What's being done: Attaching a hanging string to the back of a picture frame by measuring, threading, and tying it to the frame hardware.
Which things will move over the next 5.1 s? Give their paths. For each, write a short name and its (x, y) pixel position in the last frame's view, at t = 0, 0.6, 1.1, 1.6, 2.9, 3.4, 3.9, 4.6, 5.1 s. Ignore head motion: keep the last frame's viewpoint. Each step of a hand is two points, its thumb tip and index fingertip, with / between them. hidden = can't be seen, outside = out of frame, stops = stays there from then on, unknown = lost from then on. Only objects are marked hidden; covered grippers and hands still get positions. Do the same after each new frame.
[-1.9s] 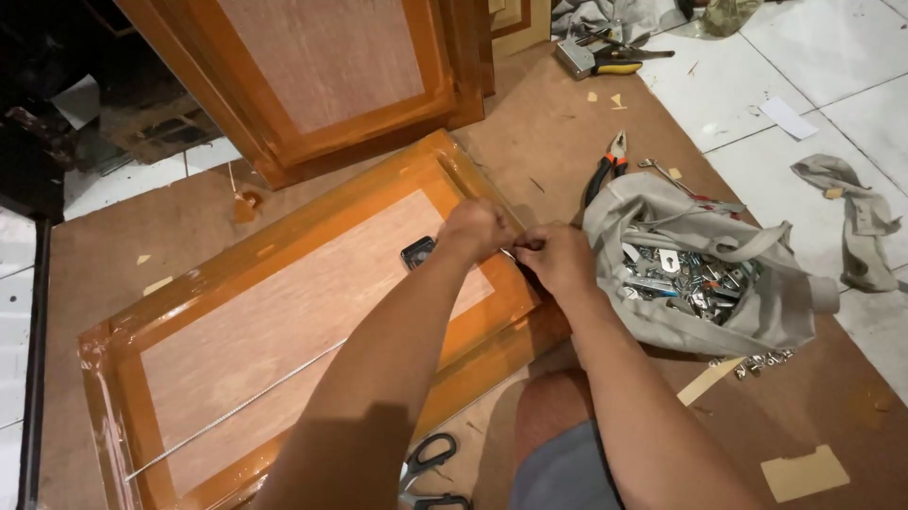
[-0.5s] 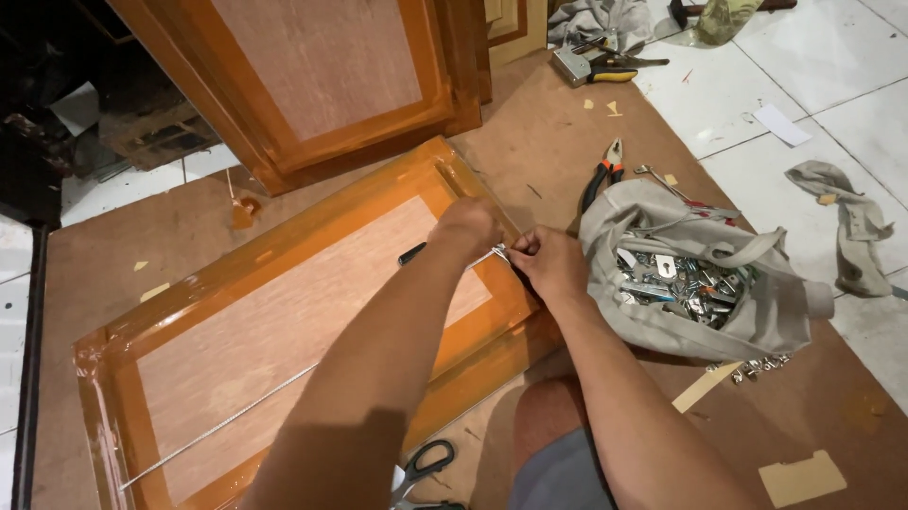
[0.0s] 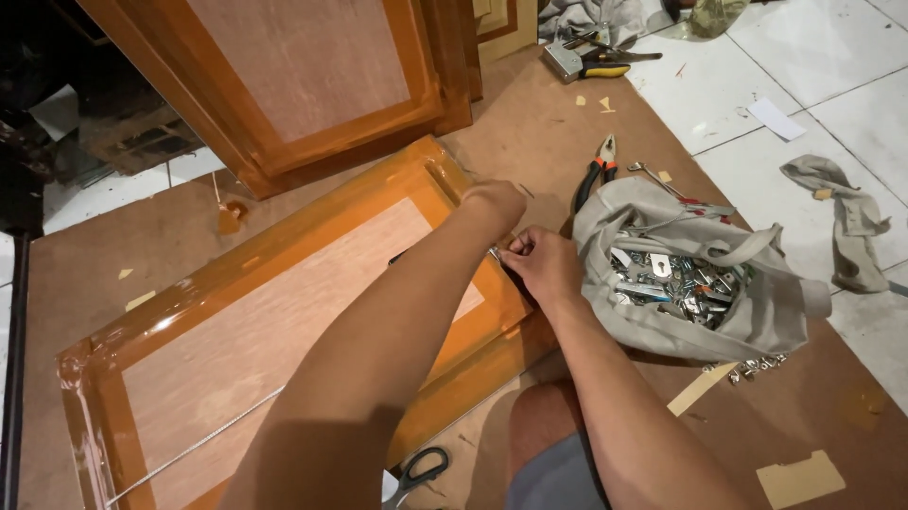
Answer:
white hanging string: (278, 392) (245, 416) (202, 445) (207, 439) (240, 415) (258, 405) (269, 397) (304, 374) (303, 376)
left hand: (498, 220)/(503, 220) (495, 240)/(496, 243) (495, 249)/(494, 242) (482, 264)/(473, 254) (477, 276)/(468, 261) (484, 261)/(471, 258) (484, 260)/(473, 257) (493, 246)/(489, 241) (486, 253)/(485, 248)
right hand: (501, 257)/(515, 253) (507, 244)/(509, 237) (502, 249)/(504, 242) (510, 236)/(511, 229) (516, 243)/(518, 238) (504, 257)/(513, 246) (504, 254)/(502, 242) (508, 241)/(496, 229) (507, 247)/(508, 245)

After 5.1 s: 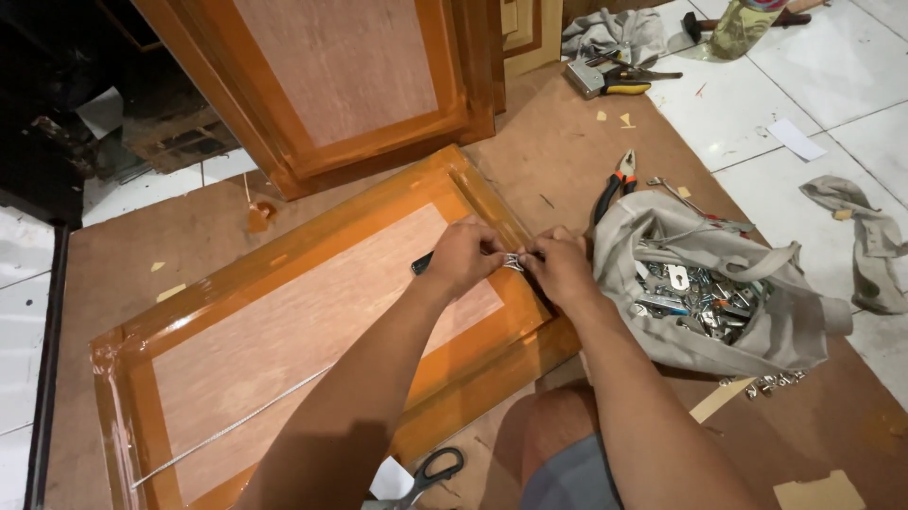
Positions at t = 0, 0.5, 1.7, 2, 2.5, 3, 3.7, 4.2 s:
white hanging string: (321, 371) (317, 373) (312, 376) (337, 361) (335, 361) (317, 371) stops
left hand: (504, 259)/(502, 254) (500, 265)/(497, 257) (520, 254)/(507, 256) (525, 253)/(513, 238) (524, 247)/(513, 239) (513, 244)/(509, 234) (515, 254)/(503, 237) (516, 254)/(504, 240)
right hand: (524, 255)/(525, 253) (519, 252)/(518, 243) (549, 224)/(538, 244) (570, 230)/(545, 225) (557, 232)/(559, 232) (537, 265)/(538, 245) stops

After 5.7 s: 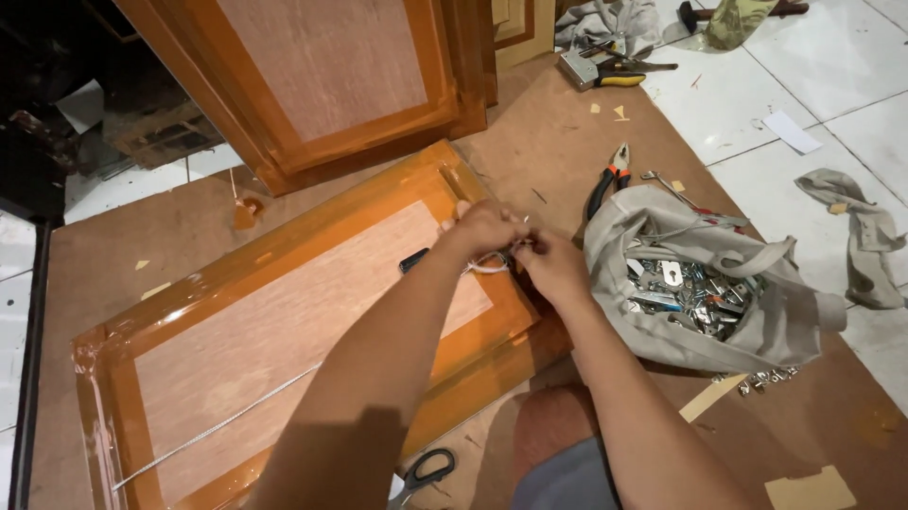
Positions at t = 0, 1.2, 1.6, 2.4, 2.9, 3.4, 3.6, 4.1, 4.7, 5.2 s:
white hanging string: (311, 370) (288, 385) (317, 370) (297, 384) (305, 425) (305, 430) (303, 434) (313, 461) (315, 460) (318, 470)
left hand: (526, 238)/(521, 239) (515, 220)/(520, 224) (516, 252)/(529, 230) (360, 342)/(355, 309) (390, 413)/(377, 388) (377, 384)/(382, 380) (379, 380)/(382, 373) (394, 471)/(372, 422) (395, 446)/(390, 437) (430, 479)/(394, 442)
right hand: (516, 247)/(519, 238) (536, 224)/(546, 220) (530, 220)/(542, 221) (487, 264)/(486, 254) (483, 297)/(489, 283) (472, 301)/(469, 290) (459, 311)/(458, 306) (465, 301)/(470, 291) (478, 295)/(477, 287) (473, 296)/(475, 289)

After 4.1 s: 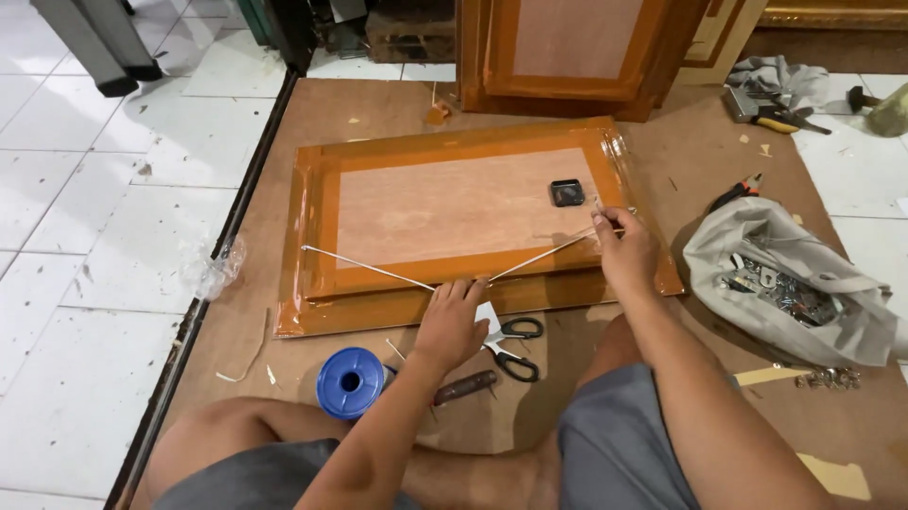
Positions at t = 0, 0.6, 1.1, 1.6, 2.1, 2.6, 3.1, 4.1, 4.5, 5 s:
white hanging string: (431, 289) (430, 291) (431, 298) (435, 286) (429, 262) (437, 266) (440, 281) (463, 238) (460, 243) (456, 249)
left hand: (485, 324)/(482, 282) (491, 309)/(485, 304) (510, 341)/(494, 303) (503, 301)/(498, 293) (498, 253)/(506, 254) (512, 306)/(496, 267) (498, 314)/(496, 284) (594, 187)/(591, 224) (584, 201)/(583, 212) (587, 212)/(584, 222)
right hand: (596, 219)/(601, 214) (609, 217)/(609, 213) (604, 218)/(605, 215) (615, 213)/(618, 206) (611, 188)/(608, 186) (607, 201)/(606, 199) (608, 204)/(604, 202) (584, 212)/(586, 207) (584, 214)/(581, 214) (597, 192)/(599, 190)

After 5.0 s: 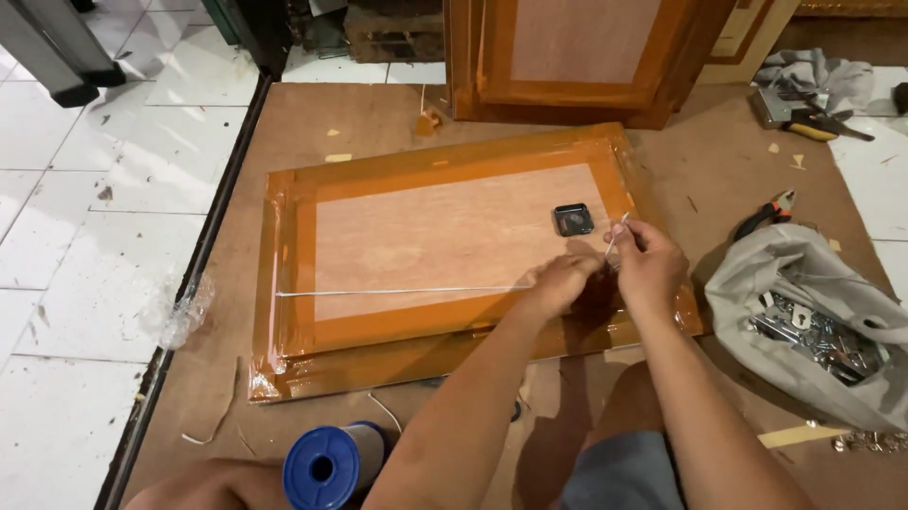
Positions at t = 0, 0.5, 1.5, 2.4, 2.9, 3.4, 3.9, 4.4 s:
white hanging string: (454, 289) (448, 287) (458, 283) (454, 292) (458, 296) (457, 294) (472, 271) (466, 274)
left hand: (603, 252)/(598, 255) (600, 250)/(598, 251) (584, 243)/(601, 241) (606, 276)/(605, 285) (608, 266)/(598, 274) (609, 263)/(583, 271) (609, 240)/(595, 253) (580, 254)/(565, 269)
right hand: (614, 229)/(617, 225) (613, 257)/(615, 239) (591, 271)/(587, 263) (639, 231)/(627, 230) (611, 270)/(607, 276) (601, 268)/(606, 278) (745, 224)/(734, 229) (746, 216)/(739, 212)

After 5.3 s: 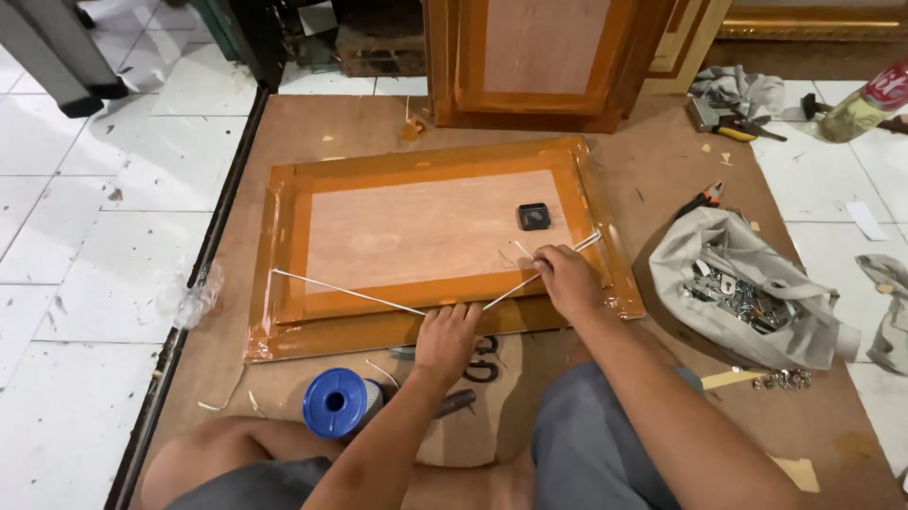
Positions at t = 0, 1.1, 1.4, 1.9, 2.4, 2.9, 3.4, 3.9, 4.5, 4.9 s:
white hanging string: (423, 313) (436, 266) (434, 273) (436, 275) (433, 279) (433, 279) (429, 277) (429, 263) (436, 244) (435, 242)
left hand: (477, 339)/(474, 313) (530, 252)/(530, 249) (535, 252)/(536, 248) (548, 242)/(541, 232) (554, 252)/(553, 246) (546, 247)/(552, 247) (552, 253)/(551, 252) (571, 250)/(568, 245) (575, 200)/(572, 201) (573, 200)/(570, 203)
right hand: (537, 263)/(534, 258) (548, 259)/(541, 247) (549, 253)/(543, 241) (570, 241)/(593, 212) (589, 245)/(604, 237) (565, 252)/(562, 256) (564, 242)/(567, 227) (620, 230)/(618, 235) (587, 232)/(589, 219) (593, 219)/(592, 216)

